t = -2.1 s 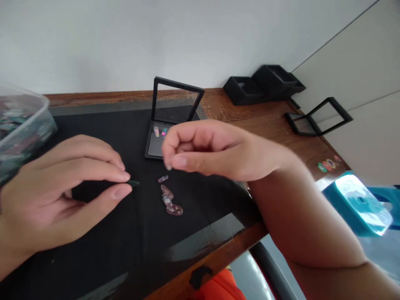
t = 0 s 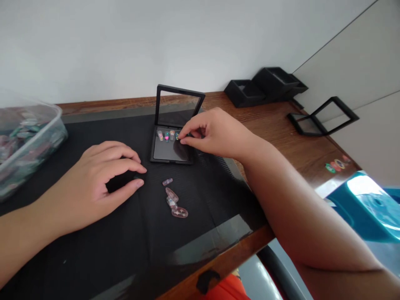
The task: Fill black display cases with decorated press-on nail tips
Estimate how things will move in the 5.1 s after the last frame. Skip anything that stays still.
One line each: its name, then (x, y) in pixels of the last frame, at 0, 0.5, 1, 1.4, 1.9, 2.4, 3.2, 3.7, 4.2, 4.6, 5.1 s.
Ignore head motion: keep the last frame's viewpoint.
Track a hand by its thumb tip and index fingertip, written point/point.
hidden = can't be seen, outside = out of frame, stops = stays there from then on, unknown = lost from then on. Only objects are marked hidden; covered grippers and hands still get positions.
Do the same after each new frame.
small silver glitter nail tip: hidden hidden hidden hidden (182, 135) (182, 135) (153, 166) (155, 167) (171, 154) (183, 146) (182, 137)
left hand: (140, 178)/(143, 172) (139, 179)/(143, 173) (141, 180)/(143, 173) (142, 179)/(143, 172) (140, 179)/(141, 178) (138, 176)/(136, 176) (132, 174)/(133, 172) (131, 179)/(136, 179) (133, 182)/(136, 180) stops
right hand: (184, 140)/(181, 141) (184, 140)/(178, 139) (188, 139)/(177, 142) (189, 140)/(173, 141) (190, 136)/(175, 131) (186, 139)/(180, 134) (159, 169)/(152, 165) (157, 169)/(153, 165) (172, 160)/(169, 155) (185, 149)/(183, 146) (183, 141)/(185, 138)

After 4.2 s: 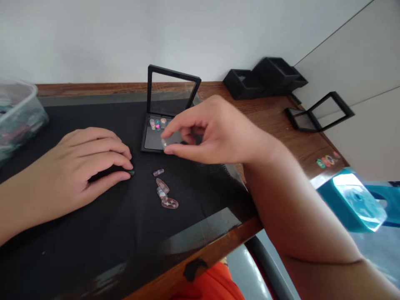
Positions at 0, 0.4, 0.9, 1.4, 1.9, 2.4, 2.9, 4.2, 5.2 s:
small silver glitter nail tip: (164, 142) (178, 134) (177, 126) (177, 125) (177, 125) (176, 126) (165, 147) hidden (178, 129)
left hand: (124, 170)/(127, 169) (127, 172)/(127, 169) (126, 172)/(127, 170) (128, 171)/(129, 171) (126, 172)/(129, 173) (123, 168)/(135, 175) (128, 173)/(132, 173) (135, 200)/(165, 192) (140, 205)/(169, 198)
right hand: (165, 148)/(162, 143) (180, 138)/(178, 135) (178, 131)/(180, 128) (171, 128)/(168, 118) (171, 131)/(164, 123) (178, 130)/(177, 126) (167, 148)/(164, 146) (176, 128)/(172, 118) (180, 123)/(171, 123)

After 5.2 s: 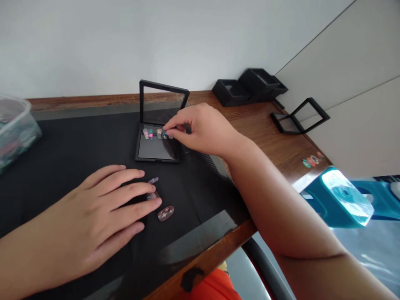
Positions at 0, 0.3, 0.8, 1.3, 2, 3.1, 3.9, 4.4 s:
long pinkish-brown nail tip: hidden (152, 197) (155, 195) (144, 188) (138, 186) (124, 161) (119, 163) (147, 143)
white and silver patterned nail tip: (151, 196) (144, 193) hidden hidden (139, 191) stops
left hand: (134, 215)/(163, 205) (135, 209)/(156, 200) (135, 206)/(154, 198) (132, 198)/(153, 185) (125, 183)/(140, 188) (121, 167)/(114, 148) (120, 170)/(109, 143) (122, 183)/(111, 181)
right hand: (172, 131)/(164, 131) (172, 129)/(163, 129) (169, 137)/(165, 138) (172, 139)/(164, 141) (157, 137)/(149, 133) (126, 155)/(122, 156) (125, 168)/(109, 153) (152, 151)/(143, 140)

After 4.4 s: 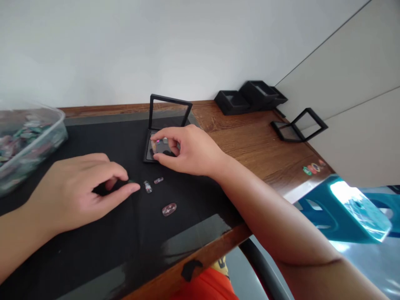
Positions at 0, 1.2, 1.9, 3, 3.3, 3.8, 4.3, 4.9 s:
dark green nail tip: (131, 182) hidden hidden hidden hidden (139, 180) (141, 188) (141, 191)
white and silver patterned nail tip: (148, 187) (150, 186) (163, 150) stops
left hand: (133, 181)/(123, 179) (136, 178)/(136, 176) (136, 178)/(133, 177) (134, 175)/(124, 174) (134, 176)/(125, 174) (136, 181)/(137, 179) (136, 189)/(133, 196) (137, 189)/(146, 187)
right hand: (158, 154)/(150, 144) (153, 187)/(150, 183) (172, 150)/(162, 153) (167, 151)/(166, 148) (168, 149)/(158, 137) (162, 153)/(152, 140) (155, 178)/(152, 182) (158, 165)/(151, 164)

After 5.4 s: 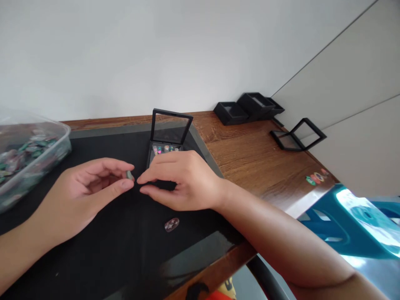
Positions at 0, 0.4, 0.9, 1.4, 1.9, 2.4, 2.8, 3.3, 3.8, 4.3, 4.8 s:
dark green nail tip: (130, 176) (133, 178) (134, 181) (135, 181) (168, 152) (169, 162) (170, 162) stops
small lilac nail tip: (161, 193) (161, 193) (161, 193) (161, 193) (161, 193) hidden hidden hidden (149, 212) (149, 217) (148, 218)
left hand: (137, 181)/(131, 172) (130, 175)/(125, 175) (137, 189)/(128, 189) (138, 183)/(136, 191) (145, 203)/(145, 192) (155, 230)/(167, 207) (145, 208)/(161, 207) (142, 209)/(155, 209) (132, 204)/(155, 208) (144, 215)/(158, 210) (149, 220)/(152, 214)
right hand: (143, 186)/(138, 184) (135, 186)/(133, 180) (133, 182)/(130, 181) (134, 187)/(123, 175) (163, 160)/(167, 153) (169, 168)/(171, 161) (168, 169)/(170, 160) (168, 168)/(170, 160) (168, 169)/(170, 160) (168, 169)/(169, 161) (173, 170)/(174, 162)

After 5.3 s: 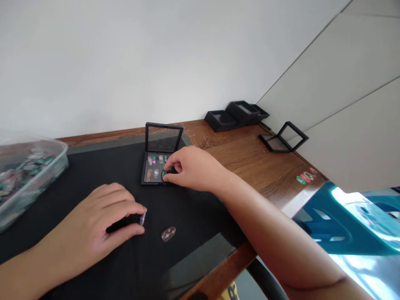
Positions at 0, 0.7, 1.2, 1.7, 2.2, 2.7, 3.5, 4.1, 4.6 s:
small lilac nail tip: (143, 219) (142, 217) (141, 216) (135, 201) (133, 200) (134, 200) (132, 197) (134, 200) (130, 192)
left hand: (144, 221)/(144, 211) (143, 221)/(143, 210) (143, 220)/(143, 209) (137, 204)/(134, 197) (136, 202)/(133, 195) (134, 203)/(131, 196) (134, 199)/(127, 193) (134, 203)/(130, 194) (133, 199)/(131, 186)
right hand: (166, 177)/(166, 173) (167, 176)/(166, 176) (165, 167)/(165, 174) (165, 169)/(162, 168) (165, 170)/(161, 175) (165, 170)/(159, 168) (137, 196)/(129, 198) (134, 197)/(128, 200) (132, 196)/(125, 194)

